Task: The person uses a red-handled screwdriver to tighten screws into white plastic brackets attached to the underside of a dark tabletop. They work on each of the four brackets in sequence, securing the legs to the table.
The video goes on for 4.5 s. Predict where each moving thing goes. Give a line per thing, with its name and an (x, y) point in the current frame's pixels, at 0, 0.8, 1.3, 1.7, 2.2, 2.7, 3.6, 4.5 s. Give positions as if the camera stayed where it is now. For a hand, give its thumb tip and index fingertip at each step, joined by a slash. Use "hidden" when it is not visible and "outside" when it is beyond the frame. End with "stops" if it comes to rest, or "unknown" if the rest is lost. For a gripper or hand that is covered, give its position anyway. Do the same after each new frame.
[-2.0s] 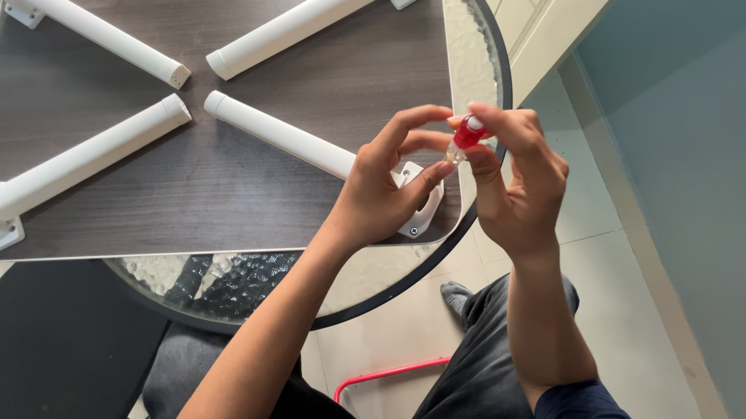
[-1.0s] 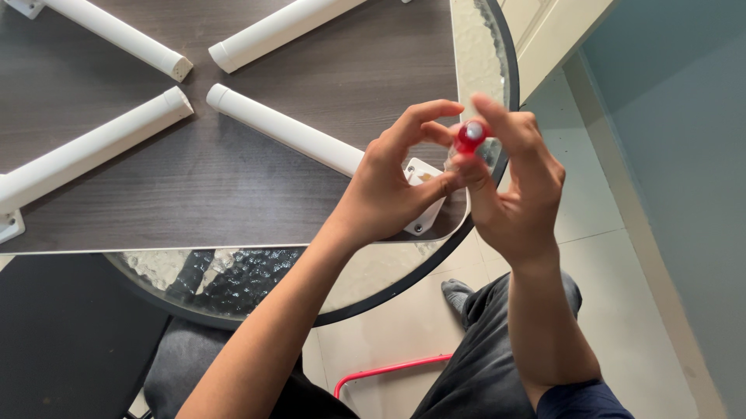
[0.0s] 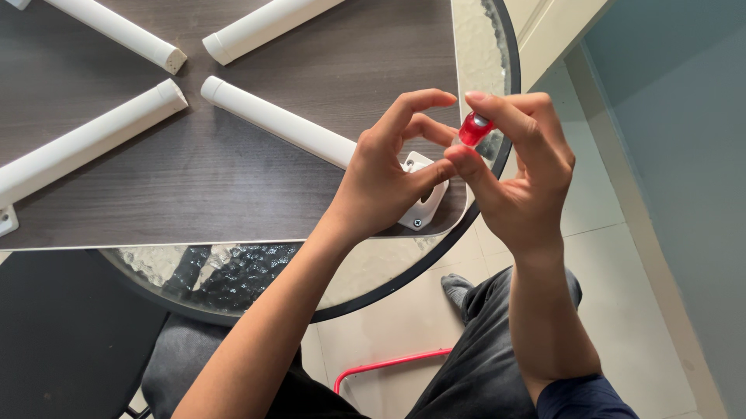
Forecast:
red-handled screwdriver: (470, 136) (469, 135) (508, 154) (461, 188) (440, 192) (442, 185) stops
left hand: (465, 169)/(451, 97) (464, 169)/(451, 104) (403, 205)/(395, 190) (415, 234)/(405, 231) (417, 228)/(408, 226) stops
right hand: (445, 150)/(477, 101) (447, 150)/(477, 102) (504, 168)/(553, 111) (460, 201)/(490, 152) (444, 204)/(458, 159) (454, 188)/(453, 149) (439, 201)/(458, 147) (439, 194)/(449, 141)

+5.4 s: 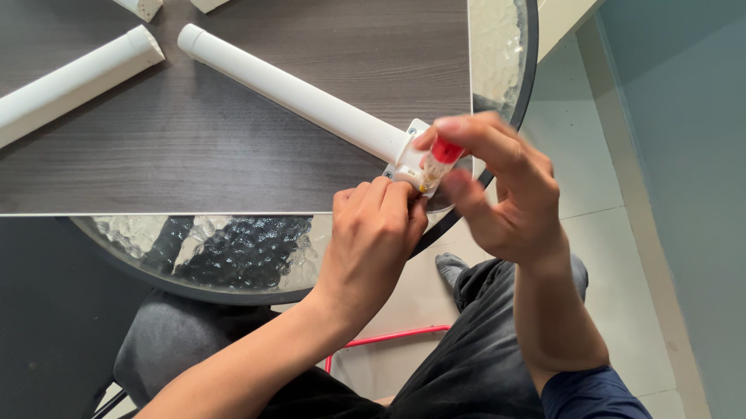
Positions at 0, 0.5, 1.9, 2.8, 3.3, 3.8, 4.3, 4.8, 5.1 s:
red-handled screwdriver: (438, 163) (438, 164) (437, 156) (436, 163) (439, 161) (446, 172) (451, 173) (455, 165) (462, 157)
right hand: (445, 171)/(450, 127) (435, 168)/(444, 122) (440, 167)/(457, 110) (440, 176)/(455, 126) (440, 169)/(455, 111) (428, 199)/(456, 131) (429, 200)/(456, 139) (451, 198)/(472, 123) (443, 180)/(491, 104)

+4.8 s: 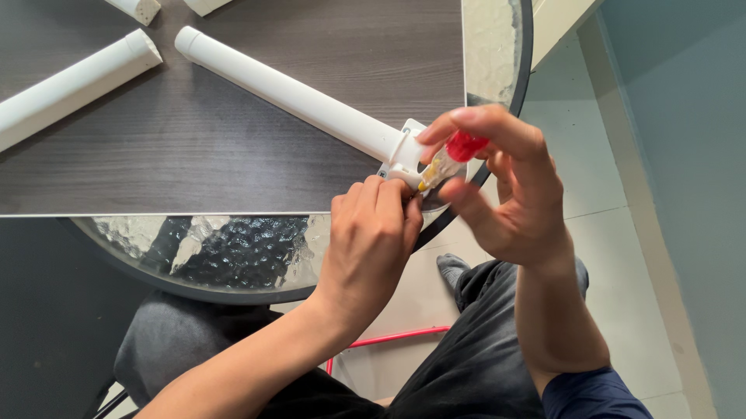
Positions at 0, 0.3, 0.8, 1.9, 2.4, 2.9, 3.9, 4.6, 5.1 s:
red-handled screwdriver: (449, 161) (454, 152) (446, 205) outside (29, 409) (18, 385) (119, 368) (347, 258) (320, 169)
small metal screw: hidden (412, 201) (372, 282) hidden hidden hidden outside stops
small metal screw: (382, 173) (382, 173) hidden hidden hidden hidden hidden hidden (305, 179)
left hand: (418, 204)/(405, 203) (415, 204)/(402, 206) (378, 289)/(367, 284) outside (20, 407)/(26, 401) (1, 381)/outside (49, 400)/(16, 395) (315, 199)/(311, 180) (313, 196)/(311, 184)
right hand: (443, 193)/(462, 118) (436, 175)/(482, 99) (444, 229)/(494, 135) outside outside/(3, 413) (0, 398)/outside (99, 376)/(99, 326) (343, 271)/(382, 218) (316, 179)/(335, 134)

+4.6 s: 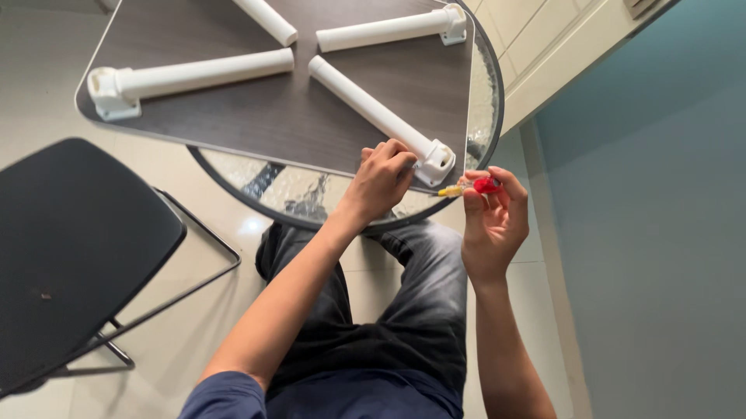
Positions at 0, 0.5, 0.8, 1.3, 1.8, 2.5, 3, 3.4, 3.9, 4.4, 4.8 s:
red-handled screwdriver: (469, 187) (450, 147) (450, 150) (445, 149) (436, 155) (442, 143) stops
right hand: (467, 193)/(492, 169) (446, 152)/(463, 131) (449, 156)/(467, 137) (443, 159)/(456, 139) (442, 157)/(436, 147) (441, 141)/(453, 118) (447, 140)/(459, 115) (440, 137)/(453, 110) (444, 136)/(451, 101) (439, 137)/(448, 108) (427, 142)/(440, 112)

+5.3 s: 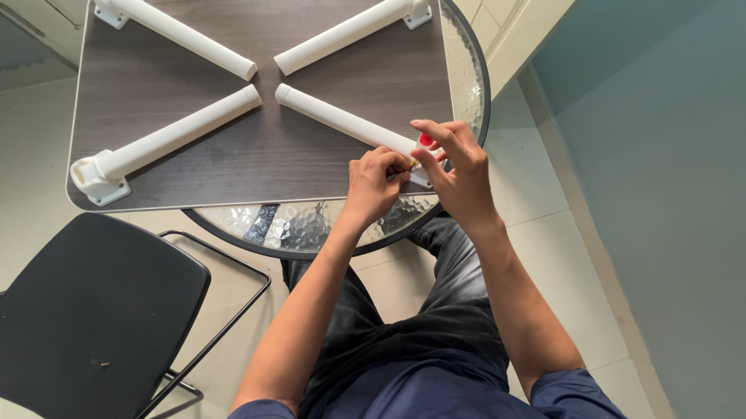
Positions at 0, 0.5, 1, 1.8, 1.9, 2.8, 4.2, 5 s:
red-handled screwdriver: (422, 148) (425, 150) (422, 150) (428, 144) (425, 147) (425, 141) (506, 146) (392, 175)
small metal screw: hidden hidden hidden (408, 168) (408, 169) (409, 168) hidden (359, 178)
left hand: (407, 176)/(406, 171) (410, 173)/(413, 166) (408, 173)/(408, 168) (407, 174)/(408, 169) (407, 174)/(406, 168) (409, 172)/(408, 166) (405, 173)/(414, 157) (354, 175)/(358, 173)
right hand: (413, 148)/(415, 119) (410, 154)/(418, 125) (408, 158)/(416, 125) (423, 143)/(430, 107) (421, 146)/(423, 116) (424, 144)/(426, 112) (503, 148)/(531, 118) (369, 178)/(374, 151)

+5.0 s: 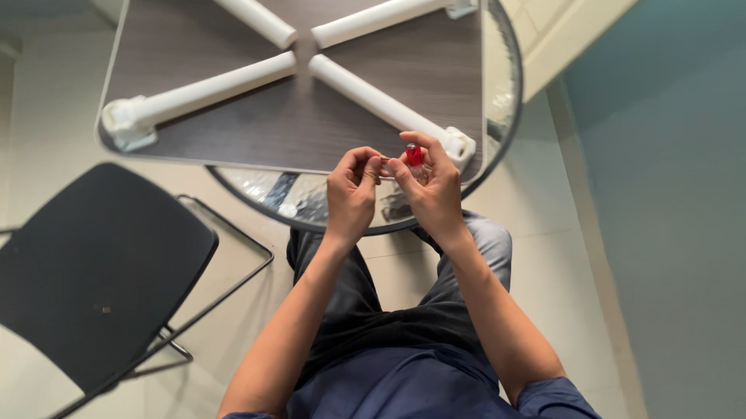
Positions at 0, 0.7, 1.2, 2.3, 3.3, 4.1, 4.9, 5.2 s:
red-handled screwdriver: (416, 162) (223, 271) (196, 293) (255, 284) (536, 174) (480, 111) (465, 92) (473, 89)
small metal screw: (382, 161) (188, 284) hidden (89, 325) (89, 325) hidden hidden hidden
left hand: (378, 157)/(382, 157) (189, 289)/(191, 280) (149, 308)/(148, 305) (180, 309)/(176, 307) (443, 129)/(439, 111) (451, 85)/(441, 94) (448, 100)/(470, 65) (457, 110)/(471, 77)
right hand: (393, 162)/(402, 136) (205, 277)/(207, 273) (174, 304)/(173, 290) (250, 300)/(231, 279) (537, 168)/(562, 149) (482, 121)/(502, 93) (462, 100)/(476, 77) (466, 85)/(480, 70)

